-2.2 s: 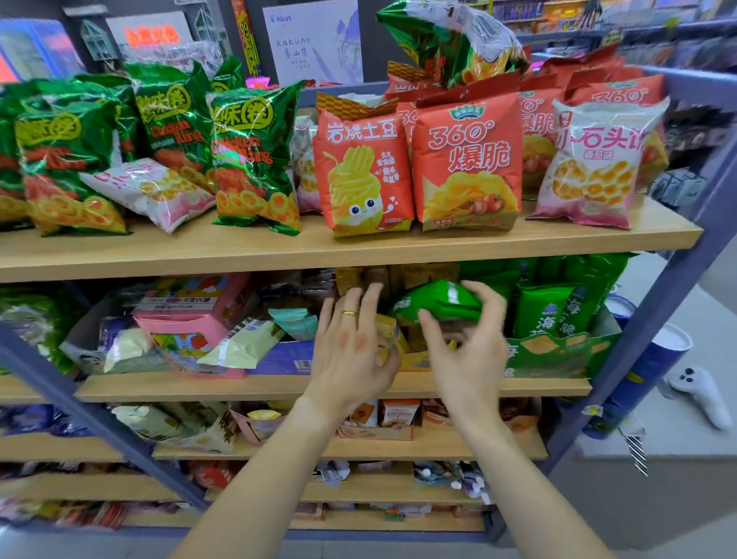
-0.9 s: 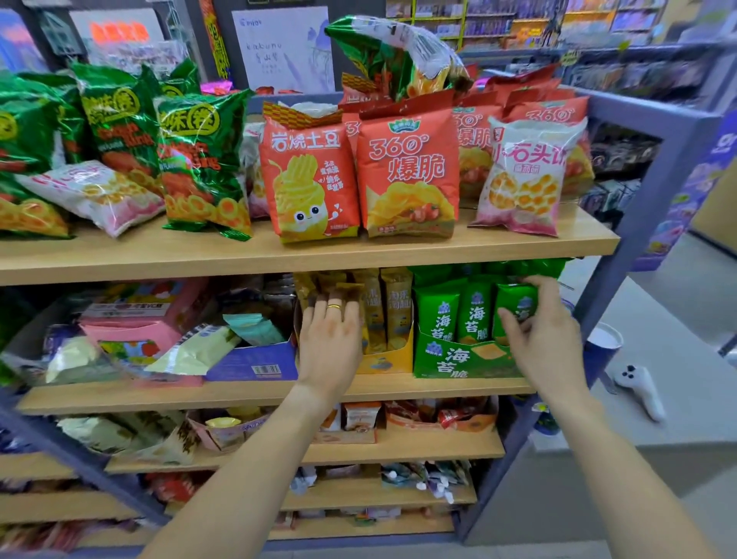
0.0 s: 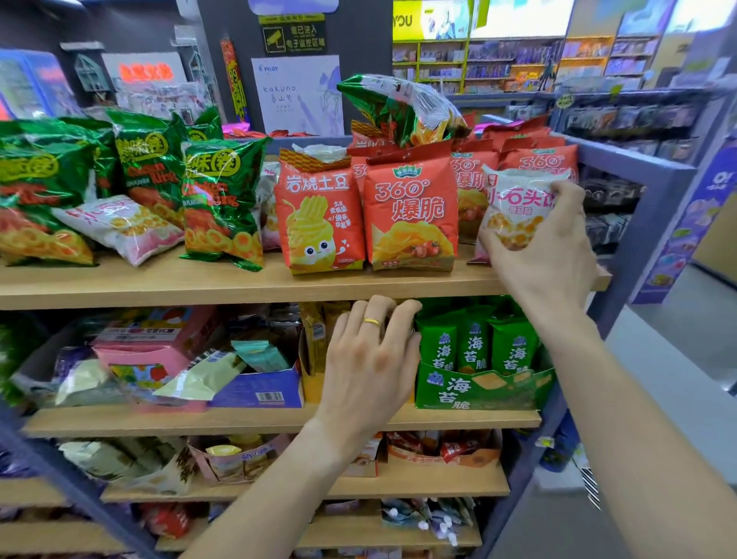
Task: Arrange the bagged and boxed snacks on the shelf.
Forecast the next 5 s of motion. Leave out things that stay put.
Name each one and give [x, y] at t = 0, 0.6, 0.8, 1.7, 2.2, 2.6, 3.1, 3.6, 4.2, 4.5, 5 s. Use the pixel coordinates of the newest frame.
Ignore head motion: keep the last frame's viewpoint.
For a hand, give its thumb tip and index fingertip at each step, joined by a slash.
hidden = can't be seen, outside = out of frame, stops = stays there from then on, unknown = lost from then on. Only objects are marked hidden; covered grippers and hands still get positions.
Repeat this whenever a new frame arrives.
white and pink biscuit bag: [521, 212] [491, 214] [489, 213] [451, 221] [590, 221] [586, 232] [597, 249] [385, 216] [306, 224] stops
red potato snack bag with cartoon face: [320, 213] [320, 213] [320, 213] [339, 220] [478, 207] [474, 209] [475, 212] [489, 216] stops
red 360 chips bag: [411, 211] [411, 211] [411, 211] [397, 220] [544, 200] [569, 185] [564, 204] stops
green Chicken Ring bag: [403, 108] [403, 108] [403, 108] [403, 108] [403, 108] [403, 108] [403, 108] [403, 108] [403, 108] [403, 108] [364, 47]
left hand: [413, 329]/[409, 305] [403, 291]/[388, 251] [392, 260]/[353, 203] [377, 271]/[341, 203] [479, 257]/[491, 185] [476, 263]/[488, 194] [475, 266]/[482, 192] [319, 272]/[301, 213] [301, 269]/[270, 220] [302, 265]/[269, 220] [310, 256]/[288, 207]
right hand: [483, 227]/[552, 190] [479, 236]/[538, 188] [469, 226]/[527, 174] [427, 247]/[482, 182] [565, 246]/[625, 185] [560, 253]/[621, 204] [568, 274]/[631, 220] [353, 240]/[412, 184] [303, 202]/[359, 158] [396, 148]/[406, 63] [404, 95]/[399, 41]

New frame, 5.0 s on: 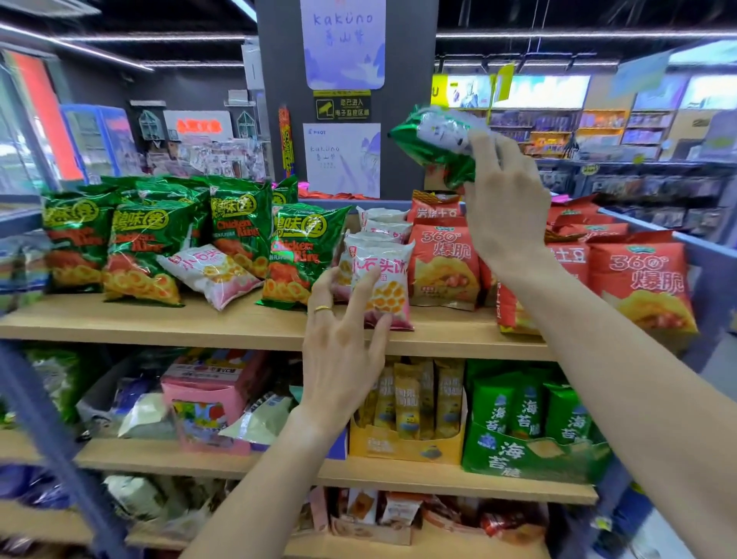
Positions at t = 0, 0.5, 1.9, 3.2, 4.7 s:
green Chicken Ring bag: [443, 141] [380, 278] [134, 263] [229, 239] hidden
white and pink biscuit bag: [210, 274] [210, 274] [198, 250] [274, 277] [268, 259]
green Chicken Ring bag: [304, 255] [304, 255] [304, 255] [304, 255] [209, 232]
left hand: [388, 314]/[373, 270] [335, 307]/[329, 282] [99, 266]/[98, 255] [202, 289]/[202, 226] [222, 258]/[169, 226]
right hand: [479, 181]/[479, 140] [420, 318]/[411, 284] [184, 281]/[214, 265] [252, 303]/[302, 287] [244, 277]/[289, 260]

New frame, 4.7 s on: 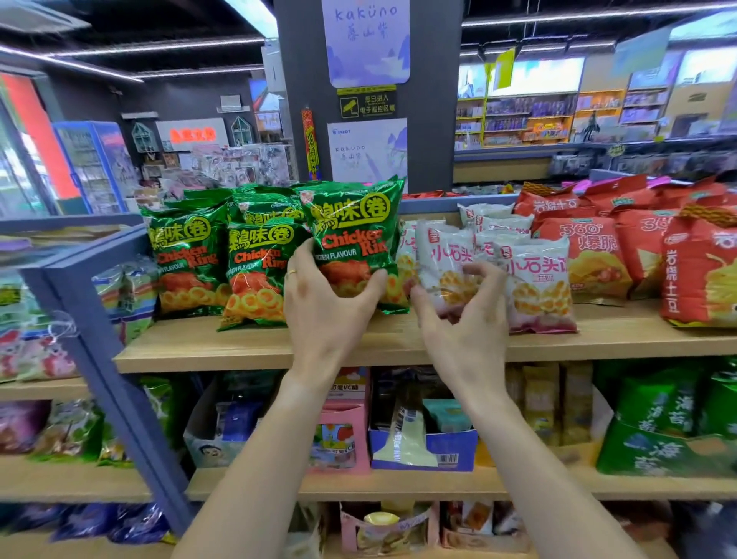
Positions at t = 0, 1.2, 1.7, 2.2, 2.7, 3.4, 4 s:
white and pink biscuit bag: [451, 267] [435, 277] stops
green Chicken Ring bag: [355, 242] [149, 265] [165, 278] [176, 274] [175, 280] stops
left hand: [382, 269]/[312, 239] [185, 295]/[108, 262] [186, 308]/[132, 254] [215, 308]/[141, 254] [215, 317]/[143, 259] [219, 323]/[133, 259] [239, 333]/[175, 270]
right hand: [419, 288]/[466, 267] [321, 293]/[351, 240] [336, 273]/[339, 232] [339, 266]/[342, 218] [332, 277]/[337, 226] [320, 296]/[353, 229] [346, 325]/[376, 270]

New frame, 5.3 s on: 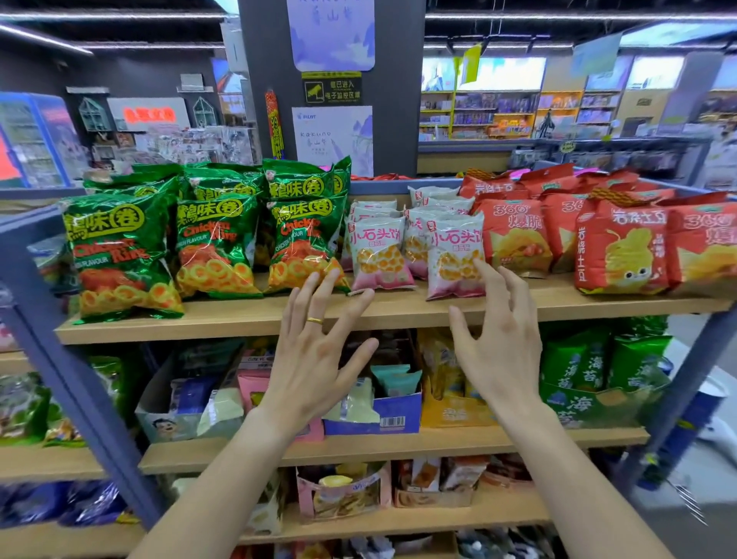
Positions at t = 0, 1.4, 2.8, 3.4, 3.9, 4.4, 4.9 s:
pale green snack pack: [221, 411] [221, 411] [139, 505] [139, 527] [143, 529] [169, 525] [266, 493]
pale green snack pack: [355, 402] [355, 402] [325, 466] [266, 515] [229, 495] [197, 487] [197, 487]
left hand: [368, 337]/[363, 289] [223, 430]/[202, 384] [109, 467]/[122, 472] [130, 533]/[118, 507] [140, 538]/[136, 509] [171, 532]/[172, 501] [209, 536]/[227, 490]
right hand: [457, 307]/[480, 263] [228, 476]/[239, 433] [358, 437]/[371, 415] [286, 527]/[296, 491] [234, 508]/[239, 487] [207, 557]/[223, 491] [278, 503]/[297, 470]

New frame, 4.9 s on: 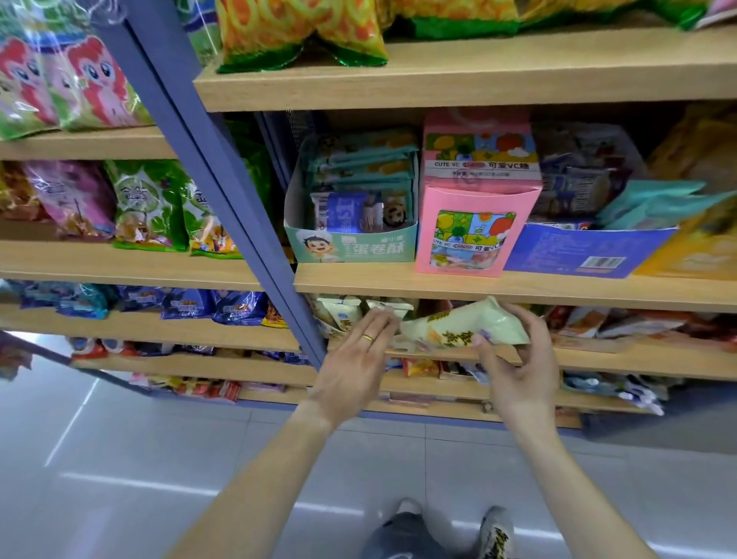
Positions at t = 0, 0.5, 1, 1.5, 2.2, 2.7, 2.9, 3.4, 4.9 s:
pale green snack pack: [463, 326] [431, 314] [409, 322] [371, 316] [380, 320] stops
blue and white wafer packets: [346, 212] [346, 212] [346, 212] [346, 212] [346, 212] [346, 212] [338, 203] [335, 207] [494, 317]
left hand: [381, 353]/[393, 315] [353, 350]/[367, 301] [350, 349]/[361, 314] [333, 367]/[346, 318] [340, 320]/[345, 304] [328, 266]/[320, 223] [320, 271]/[319, 220] [317, 273]/[319, 212] [489, 318]/[507, 296]
right hand: [477, 337]/[502, 307] [441, 321]/[461, 297] [421, 336]/[432, 312] [380, 328]/[376, 301] [389, 322]/[396, 301] [348, 213]/[365, 217] [337, 222]/[362, 205] [331, 230]/[361, 193] [498, 331]/[518, 298]

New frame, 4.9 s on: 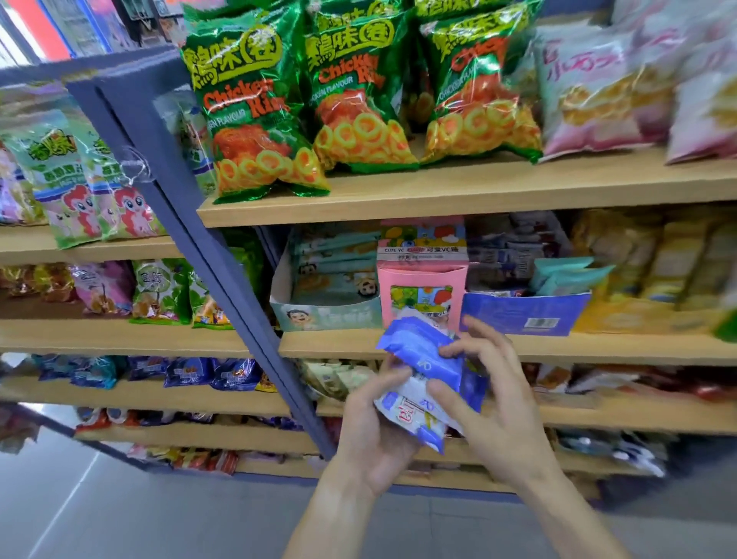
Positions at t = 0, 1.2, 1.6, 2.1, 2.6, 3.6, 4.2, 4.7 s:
blue and white wafer packets: [426, 375] [597, 352] [587, 337] [567, 352] [559, 362] [559, 372] [525, 353] [515, 346]
teal snack packets: [569, 277] [569, 277] [569, 277] [569, 277] [569, 277] [569, 277] [569, 277] [711, 260]
left hand: [421, 375]/[441, 356] [566, 366]/[555, 340] [515, 364]/[500, 328] [517, 327]/[519, 342] [549, 357]/[519, 346] [508, 344]/[511, 318] [531, 348]/[486, 311] [516, 341]/[480, 308]
right hand: [426, 386]/[440, 358] [625, 356]/[617, 341] [623, 339]/[602, 333] [597, 358]/[580, 340] [575, 371]/[572, 352] [588, 360]/[581, 337] [571, 302]/[615, 256] [702, 273]/outside

